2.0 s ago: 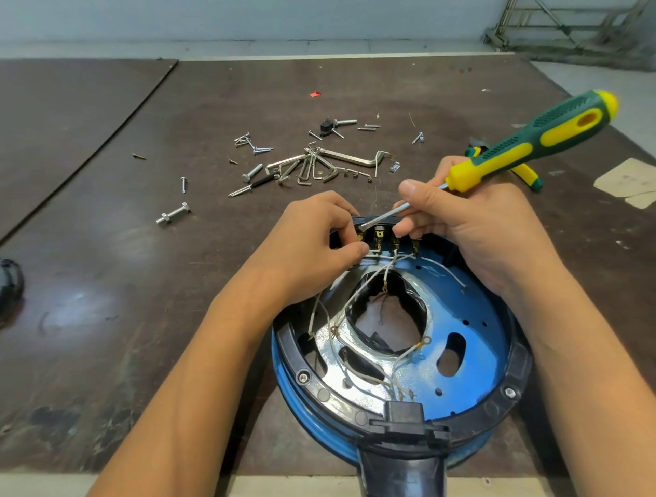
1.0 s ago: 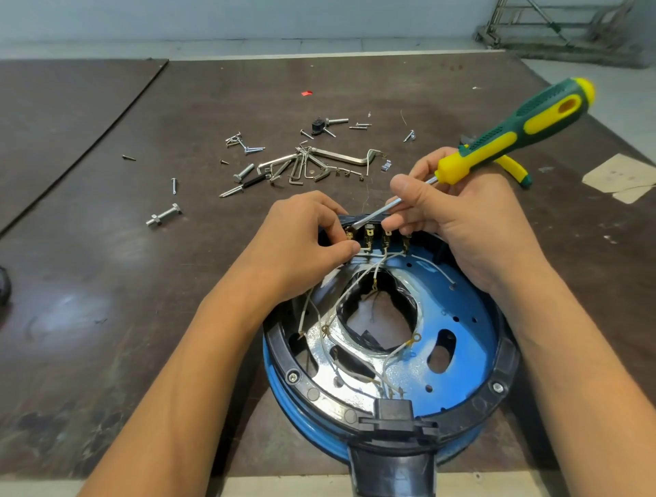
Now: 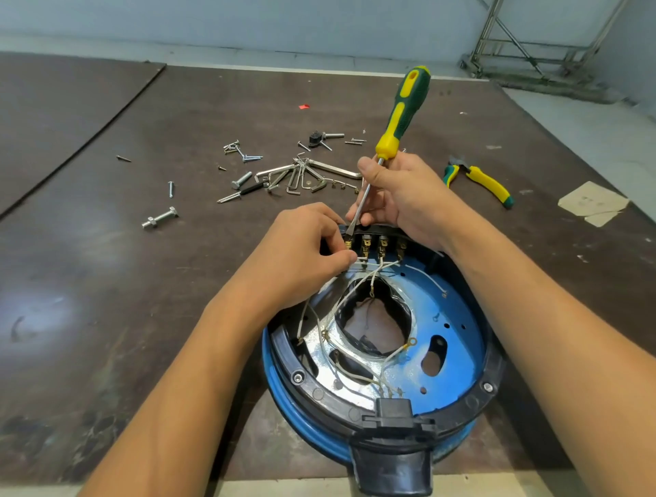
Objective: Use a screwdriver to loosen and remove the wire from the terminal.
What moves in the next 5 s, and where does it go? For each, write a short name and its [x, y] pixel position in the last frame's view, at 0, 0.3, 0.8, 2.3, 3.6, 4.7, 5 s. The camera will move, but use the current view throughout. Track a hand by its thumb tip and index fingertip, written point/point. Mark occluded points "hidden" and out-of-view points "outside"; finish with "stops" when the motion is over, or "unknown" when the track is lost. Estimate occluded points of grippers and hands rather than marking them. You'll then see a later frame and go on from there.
green and yellow screwdriver: [394, 135] [391, 141] [411, 127] [489, 132] [560, 252] [551, 275] [553, 247]
short white wire with brass connector: [318, 288] [317, 289] [317, 289] [301, 236] [268, 270] stops
long white wire with brass connector: [355, 285] [355, 285] [355, 285] [355, 285] [393, 271] stops
left hand: [354, 253]/[341, 266] [354, 255]/[341, 266] [352, 253]/[339, 267] [328, 201]/[320, 220] [405, 261]/[397, 255] [401, 266]/[396, 262] [399, 269]/[395, 266]
right hand: [359, 163]/[370, 173] [358, 165]/[370, 176] [369, 161]/[380, 173] [434, 148]/[437, 171] [461, 240]/[483, 260] [473, 248]/[482, 267] [459, 236]/[480, 259]

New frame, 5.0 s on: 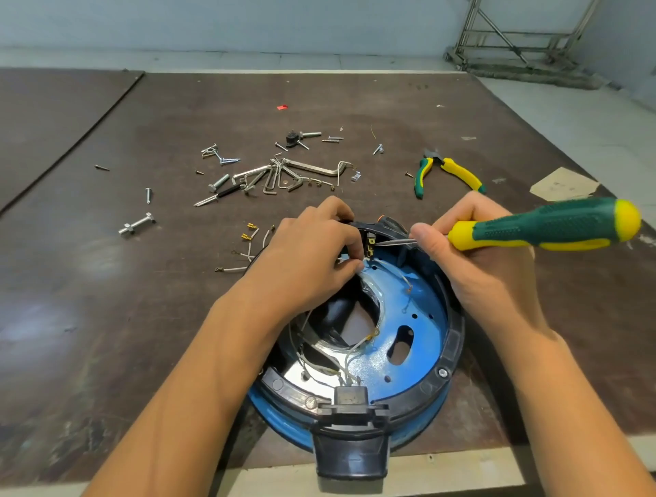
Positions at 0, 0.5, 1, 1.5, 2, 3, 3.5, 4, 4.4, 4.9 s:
green and yellow screwdriver: [502, 232] [496, 192] [495, 181] [491, 175] [487, 167] [476, 177] [471, 186] [479, 206] [476, 219] [472, 185]
long white wire with brass connector: [362, 264] [364, 265] [365, 265] [364, 264] [365, 266] [267, 210] [248, 263] [225, 293] stops
short white wire with brass connector: [340, 272] [340, 272] [340, 272] [340, 272] [340, 272] [340, 272] [340, 272] [353, 259] stops
left hand: [366, 261]/[362, 259] [369, 261]/[364, 259] [367, 261]/[364, 259] [367, 261]/[362, 259] [365, 263]/[362, 265] [272, 150]/[278, 153] [282, 214]/[285, 216] [363, 257]/[350, 255] [357, 253]/[350, 253] [355, 253]/[349, 256]
right hand: [416, 226]/[438, 248] [413, 203]/[435, 213] [418, 192]/[434, 199] [419, 192]/[437, 200] [421, 186]/[429, 195] [424, 171]/[428, 190] [408, 200]/[420, 193] [403, 218]/[434, 201] [401, 221]/[428, 211] [396, 202]/[421, 206]

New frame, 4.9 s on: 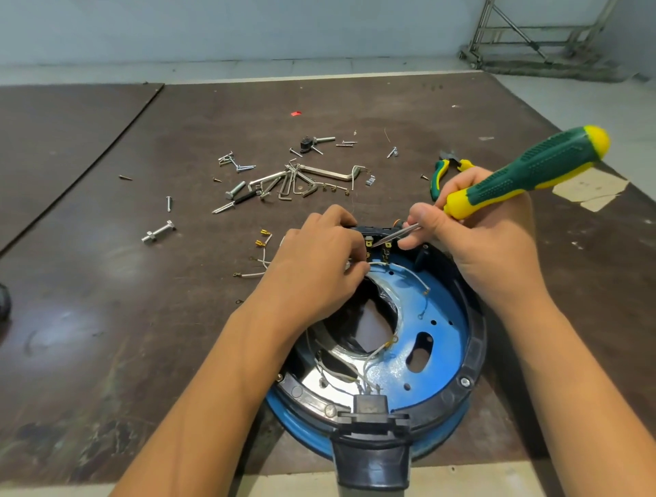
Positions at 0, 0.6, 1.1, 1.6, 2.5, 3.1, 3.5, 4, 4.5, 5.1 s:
green and yellow screwdriver: [492, 189] [487, 183] [484, 184] [490, 186] [481, 183] [479, 180] [484, 183] [473, 176] [488, 174] [474, 181]
short white wire with brass connector: [367, 265] [367, 265] [367, 266] [366, 266] [367, 266] [366, 265] [366, 266] [365, 264] [360, 256] [278, 208]
left hand: [372, 258]/[366, 262] [370, 260]/[366, 263] [368, 259]/[364, 263] [368, 258]/[362, 263] [368, 259]/[362, 261] [366, 262]/[362, 264] [368, 263]/[364, 269] [365, 261]/[361, 269] [362, 252]/[359, 261] [280, 207]/[286, 206]
right hand: [413, 207]/[439, 211] [424, 196]/[439, 201] [426, 190]/[437, 208] [423, 198]/[441, 202] [426, 184]/[437, 197] [425, 183]/[441, 204] [422, 192]/[442, 193] [421, 181]/[440, 195] [440, 172]/[453, 182] [435, 175]/[437, 187]

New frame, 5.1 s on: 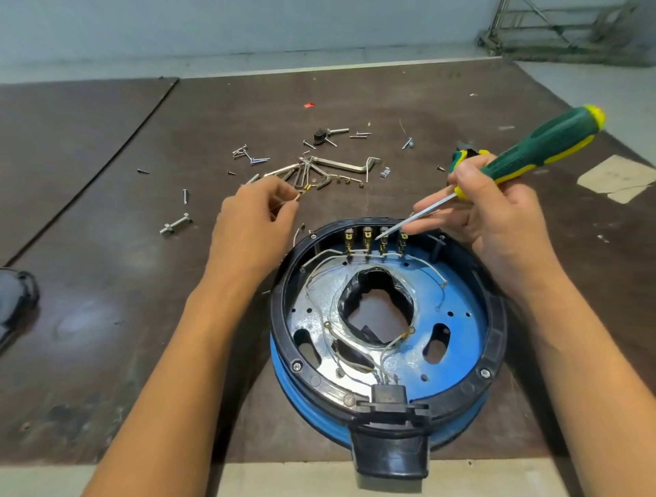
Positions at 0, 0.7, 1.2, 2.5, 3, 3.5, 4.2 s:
green and yellow screwdriver: [496, 171] [497, 191] [489, 176] [492, 178] [491, 172] [487, 173] [479, 200]
left hand: [295, 199]/[301, 198] [370, 249]/[371, 245] [362, 249]/[363, 252] stops
right hand: [455, 165]/[456, 178] [443, 191]/[455, 185] [439, 171]/[452, 181] [434, 168]/[431, 202] [438, 166]/[436, 199] [444, 164]/[439, 196] [414, 185]/[425, 224]

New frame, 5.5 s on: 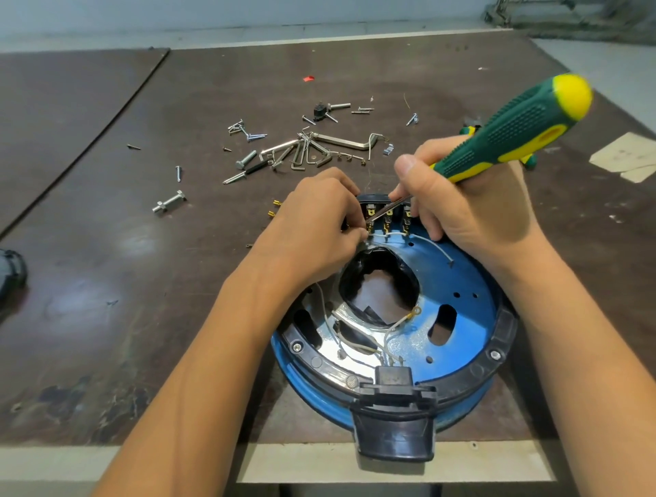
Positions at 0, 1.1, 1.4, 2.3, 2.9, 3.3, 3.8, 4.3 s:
green and yellow screwdriver: [467, 160] [493, 131] [523, 133] [475, 168] [478, 131] [479, 147] [483, 136] [479, 136]
left hand: [365, 230]/[365, 231] [355, 233]/[366, 237] [351, 231]/[349, 232] [361, 228]/[352, 230] [358, 237]/[351, 237] [359, 233]/[350, 235] [359, 235]/[350, 237] [359, 240]/[354, 239]
right hand: [401, 152]/[405, 195] [437, 125]/[436, 168] [455, 111]/[453, 153] [401, 162]/[402, 201] [416, 128]/[419, 167] [408, 138]/[412, 176] [424, 128]/[421, 168] [426, 117]/[421, 171]

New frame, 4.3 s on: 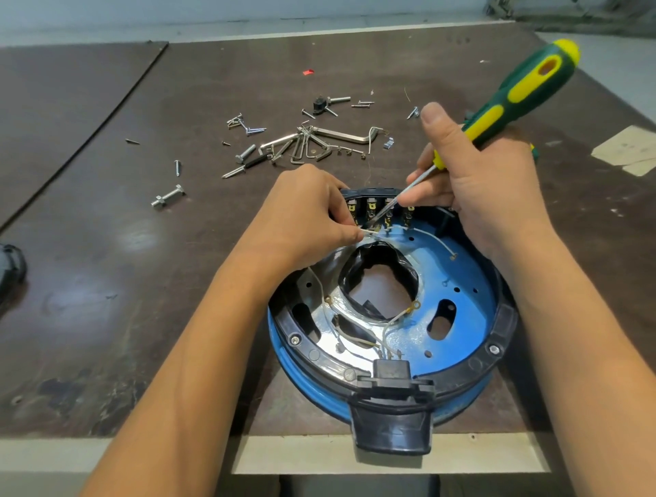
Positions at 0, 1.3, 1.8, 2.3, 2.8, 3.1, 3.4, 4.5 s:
green and yellow screwdriver: [480, 127] [504, 125] [480, 149] [469, 154] [469, 131] [467, 154] [467, 148] [477, 131]
white jumper wire with two brass connectors: [365, 232] [329, 187] hidden hidden hidden hidden hidden hidden
left hand: [359, 233]/[353, 233] [317, 178]/[318, 184] [340, 211]/[342, 218] [348, 227]/[347, 228] stops
right hand: [426, 108]/[421, 163] [434, 111]/[430, 149] [407, 138]/[409, 174] [395, 153]/[399, 187] [402, 131]/[410, 161] [394, 154]/[398, 185] [398, 148]/[404, 181] [413, 123]/[415, 165]

